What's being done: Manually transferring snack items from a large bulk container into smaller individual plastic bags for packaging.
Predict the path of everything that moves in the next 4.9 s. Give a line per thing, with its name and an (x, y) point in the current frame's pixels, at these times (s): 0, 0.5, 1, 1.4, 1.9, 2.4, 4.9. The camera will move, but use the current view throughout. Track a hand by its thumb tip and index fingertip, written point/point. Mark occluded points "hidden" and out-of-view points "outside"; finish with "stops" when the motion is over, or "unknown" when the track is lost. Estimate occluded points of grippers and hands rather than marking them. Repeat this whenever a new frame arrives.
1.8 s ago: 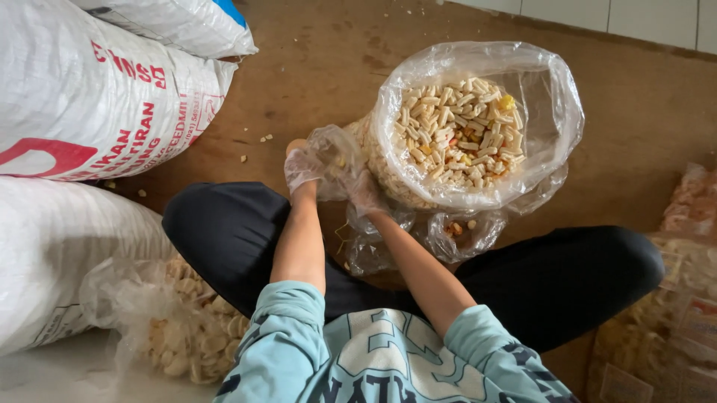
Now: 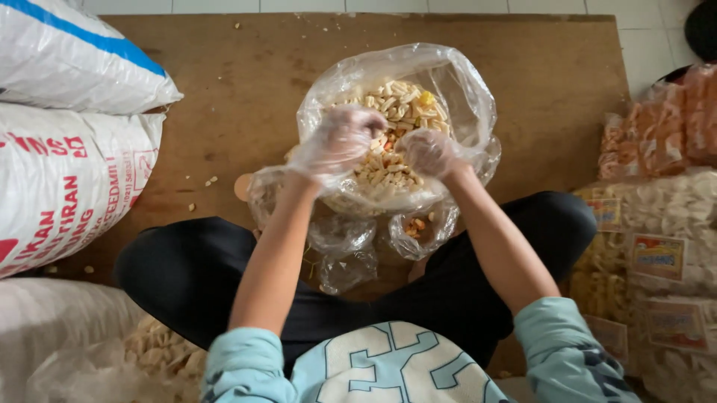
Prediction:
bright yellow cracker: (427, 98) (427, 98) (427, 98) (427, 98) (427, 98) (427, 98) (429, 113)
pale yellow cracker: hidden hidden hidden hidden (408, 136) (364, 138) hidden
left hand: (362, 126)/(369, 122) (366, 130)/(362, 131) (377, 126)/(376, 131) (383, 134)/(376, 126) (393, 141)/(382, 126) (340, 164)/(336, 160) (373, 169)/(364, 172)
right hand: (420, 144)/(427, 142) (425, 147)/(427, 153) (423, 144)/(432, 148) (406, 161)/(403, 143) (401, 149)/(405, 132) (363, 153)/(362, 128) (422, 127)/(425, 115)

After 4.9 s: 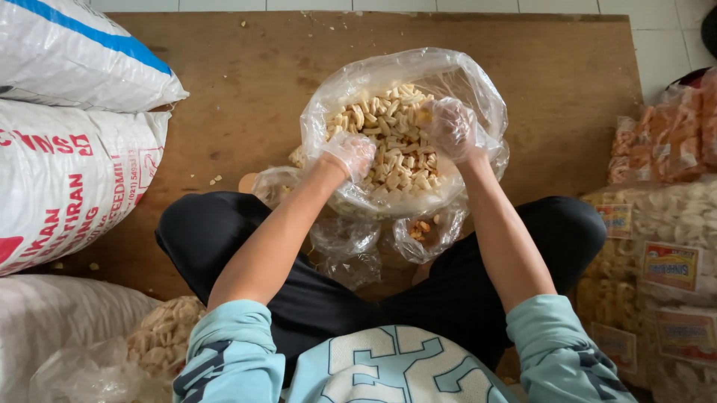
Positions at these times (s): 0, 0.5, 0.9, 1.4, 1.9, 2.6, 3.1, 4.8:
bright yellow cracker: (427, 107) (419, 110) (401, 118) (366, 128) hidden hidden hidden hidden
left hand: (369, 165)/(361, 167) (381, 136)/(378, 143) (369, 128)/(373, 122) (328, 138)/(331, 136) (258, 173)/(263, 172) (238, 178)/(248, 173) (290, 140)/(292, 134) (361, 139)/(349, 137)
right hand: (419, 122)/(422, 109) (435, 106)/(443, 104) (400, 127)/(398, 120) (365, 138)/(367, 128) (289, 189)/(289, 185) (275, 183)/(274, 185) (334, 143)/(334, 134) (391, 130)/(390, 129)

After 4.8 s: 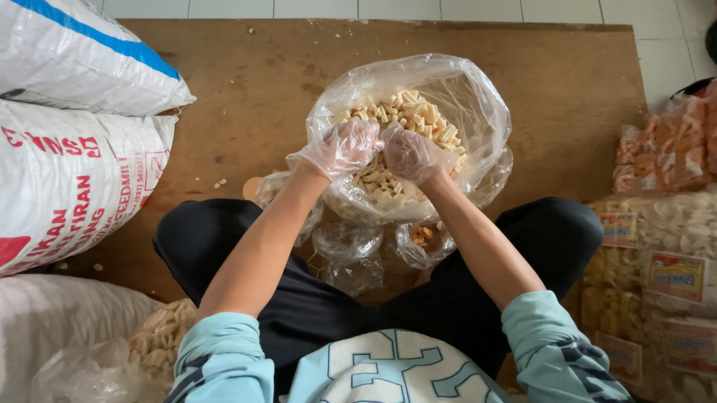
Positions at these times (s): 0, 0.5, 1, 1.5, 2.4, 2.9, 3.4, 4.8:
yellow cracker piece: hidden (384, 133) (368, 131) (290, 183) hidden hidden hidden hidden
left hand: (366, 149)/(354, 146) (357, 128)/(365, 128) (348, 167)/(341, 140) (249, 183)/(245, 173) (243, 181)/(245, 174) (294, 174)/(301, 133) (374, 136)/(374, 146) (350, 127)/(366, 131)
right hand: (397, 140)/(396, 139) (380, 142)/(385, 132) (363, 144)/(367, 125) (291, 187)/(290, 175) (279, 185)/(274, 176) (366, 129)/(372, 110) (424, 141)/(413, 142) (400, 155)/(395, 153)

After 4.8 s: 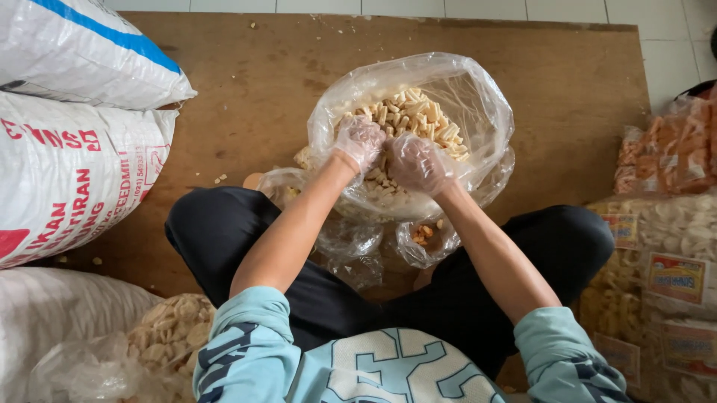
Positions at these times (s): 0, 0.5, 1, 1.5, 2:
round yellow cracker: hidden hidden (399, 119) (389, 130) (328, 168)
small yellow cracker: hidden hidden (386, 114) (375, 120) (292, 159)
left hand: (351, 122)/(368, 126) (377, 127)/(371, 131) (386, 127)/(393, 108) (367, 127)/(366, 122) (284, 162)/(275, 169)
right hand: (402, 150)/(397, 148) (435, 122)/(420, 118) (390, 132)/(385, 113) (367, 147)/(373, 126) (319, 181)/(321, 157)

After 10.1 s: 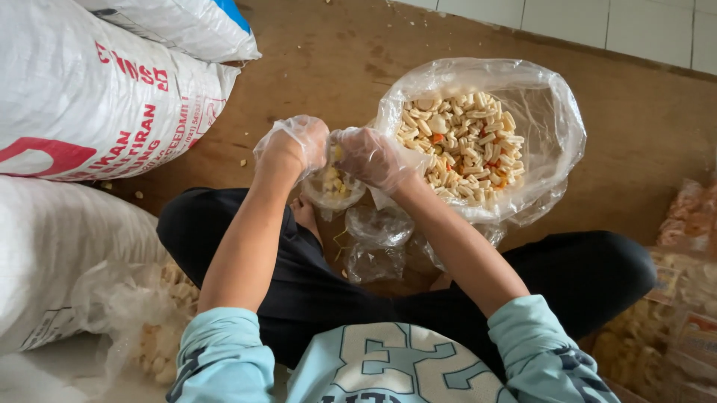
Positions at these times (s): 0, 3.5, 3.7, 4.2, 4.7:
yellow cracker piece: hidden hidden hidden (455, 123) (396, 136)
pale yellow cracker: hidden hidden hidden (444, 116) (359, 125)
left hand: (311, 158)/(312, 157) (409, 103)/(421, 99) (414, 106)/(426, 99) (440, 107)/(448, 92) (364, 133)/(357, 119)
right hand: (324, 165)/(334, 151) (466, 131)/(457, 118) (459, 137)/(450, 126) (451, 130)/(459, 119) (400, 137)/(399, 119)

